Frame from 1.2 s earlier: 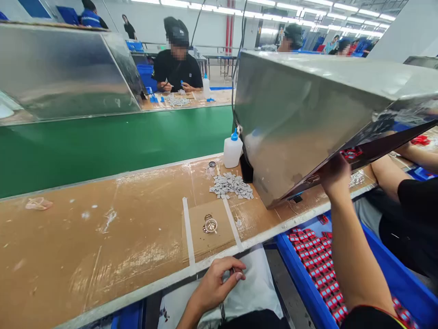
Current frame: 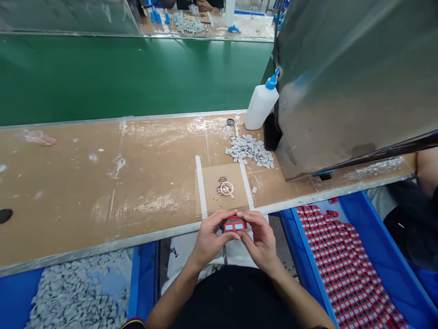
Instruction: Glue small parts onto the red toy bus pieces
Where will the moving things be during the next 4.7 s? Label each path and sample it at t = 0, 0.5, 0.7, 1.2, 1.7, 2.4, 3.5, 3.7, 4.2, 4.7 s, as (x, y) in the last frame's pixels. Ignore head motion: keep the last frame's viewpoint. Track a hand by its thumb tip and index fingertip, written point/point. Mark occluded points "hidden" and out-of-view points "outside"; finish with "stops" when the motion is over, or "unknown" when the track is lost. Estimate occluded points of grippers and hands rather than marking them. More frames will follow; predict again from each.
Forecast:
red toy bus piece: (235, 225) (225, 214) (224, 212) (224, 210) (227, 210) (225, 211) (224, 211) (222, 211) (223, 213) (226, 215)
thin glue applicator stick: (230, 193) (232, 191) (229, 187) (237, 187) (235, 204) (232, 206) (233, 188) stops
small gray plastic part: hidden hidden hidden hidden hidden hidden hidden hidden (243, 176) (237, 201)
left hand: (240, 236)/(238, 213) (232, 218)/(230, 209) (229, 216)/(227, 208) (228, 213)/(228, 206) (228, 213)/(229, 205) (227, 213)/(229, 206) (229, 214)/(228, 208) (228, 215)/(227, 208) (228, 216)/(227, 210) (229, 220)/(227, 209)
right hand: (241, 232)/(245, 219) (232, 195)/(224, 192) (231, 189)/(223, 188) (243, 183)/(240, 185) (238, 204)/(232, 203) (234, 206)/(227, 207) (243, 177)/(238, 167) (244, 163)/(239, 162) (245, 174)/(245, 178) (238, 197)/(239, 203)

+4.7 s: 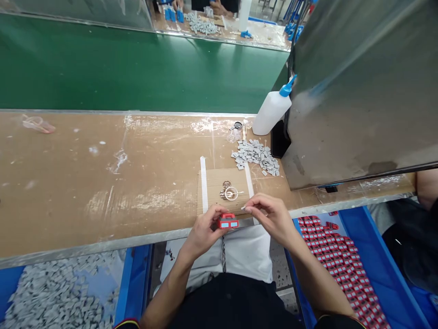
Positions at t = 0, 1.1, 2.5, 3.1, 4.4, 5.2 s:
red toy bus piece: (229, 221) (228, 226) (236, 236) (250, 229) (384, 183) (384, 183)
small gray plastic part: (243, 208) (232, 220) hidden hidden hidden hidden
left hand: (232, 227)/(230, 215) (227, 226)/(231, 219) (234, 250)/(234, 254) (262, 240)/(267, 225) unknown
right hand: (245, 204)/(245, 210) (235, 222)/(237, 230) (238, 258)/(236, 237) (270, 241)/(270, 226) unknown

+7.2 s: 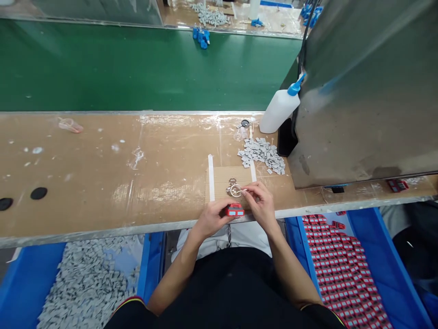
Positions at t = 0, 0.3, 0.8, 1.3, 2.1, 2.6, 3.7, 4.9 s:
thin glue applicator stick: (241, 190) (241, 189) (248, 190) (247, 203) (242, 206) (246, 198) (242, 190) (242, 190)
small gray plastic part: hidden hidden hidden hidden hidden hidden (246, 174) (235, 209)
right hand: (243, 190)/(238, 191) (244, 189)/(238, 190) (254, 185)/(251, 189) (252, 203)/(248, 203) (245, 207)/(238, 208) (252, 197)/(248, 197) (246, 173)/(247, 172) (238, 207)/(237, 216)

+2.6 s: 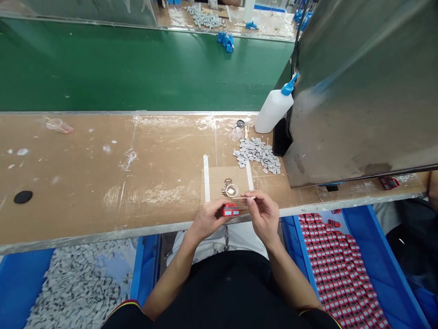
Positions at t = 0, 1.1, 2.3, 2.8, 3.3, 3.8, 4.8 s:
red toy bus piece: (231, 210) (229, 212) (229, 216) (230, 222) (230, 223) (247, 227) (270, 247)
small gray plastic part: hidden (242, 174) (230, 209) (232, 216) hidden hidden hidden
left hand: (233, 213)/(234, 207) (232, 217)/(234, 202) (234, 220)/(233, 211) (232, 223)/(230, 215) (229, 222)/(234, 219) (239, 228)/(241, 229) (274, 256)/(282, 247)
right hand: (247, 197)/(243, 196) (242, 173)/(242, 172) (233, 208)/(232, 216) (234, 217)/(232, 221) (232, 220)/(237, 224) (244, 233)/(243, 219) (274, 250)/(275, 258)

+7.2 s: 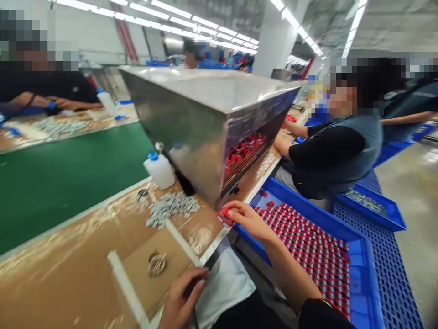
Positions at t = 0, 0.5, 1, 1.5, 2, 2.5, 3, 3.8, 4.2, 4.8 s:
red toy bus piece: (227, 217) (180, 292) (161, 300) (166, 294) (167, 289) (167, 290) (168, 290) (163, 293) (163, 296) (162, 297)
thin glue applicator stick: (158, 263) (158, 263) (161, 260) (157, 260) (163, 264) (164, 279) (163, 282) (155, 260) (160, 263) (160, 263)
left hand: (204, 286)/(207, 276) (188, 298)/(181, 268) (170, 299)/(167, 287) (169, 295)/(170, 284) (171, 289)/(170, 282) (171, 289)/(170, 281) (172, 290)/(171, 281) (167, 293)/(167, 283) (166, 296)/(167, 286) (166, 299)/(164, 277)
right hand: (221, 210)/(218, 211) (173, 274)/(174, 279) (163, 263)/(164, 256) (158, 256)/(159, 259) (166, 254)/(169, 256) (168, 274)/(163, 279) (163, 280)/(159, 287) (157, 258)/(151, 264) (159, 252)/(152, 248) (162, 225)/(161, 230)

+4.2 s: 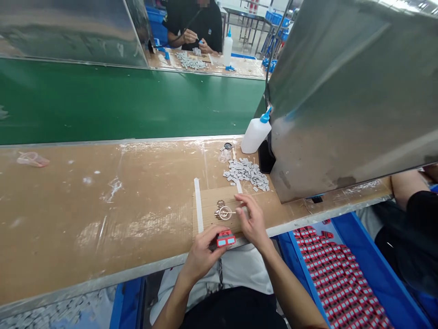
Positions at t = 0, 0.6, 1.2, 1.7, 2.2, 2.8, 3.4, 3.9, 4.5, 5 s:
red toy bus piece: (225, 239) (226, 240) (227, 241) (227, 240) (228, 241) (228, 243) (227, 244) (230, 252) (226, 250) (235, 248)
small gray plastic part: hidden (235, 181) (243, 193) (244, 196) (241, 201) (233, 234) (229, 237) (233, 247) (229, 247) hidden
left hand: (228, 241)/(230, 234) (230, 245)/(232, 226) (230, 244)/(232, 226) (230, 243)/(232, 227) (230, 244)/(233, 229) (231, 247)/(233, 227) (229, 245)/(231, 235) (231, 253)/(231, 242) (228, 256)/(229, 246) (228, 253)/(230, 258)
right hand: (237, 205)/(232, 198) (236, 182)/(233, 185) (249, 197)/(240, 196) (246, 197)/(242, 196) (241, 204)/(235, 202) (233, 232)/(232, 236) (232, 239)/(229, 245) (232, 247)/(237, 253) (227, 255)/(227, 240) (234, 255)/(230, 243)

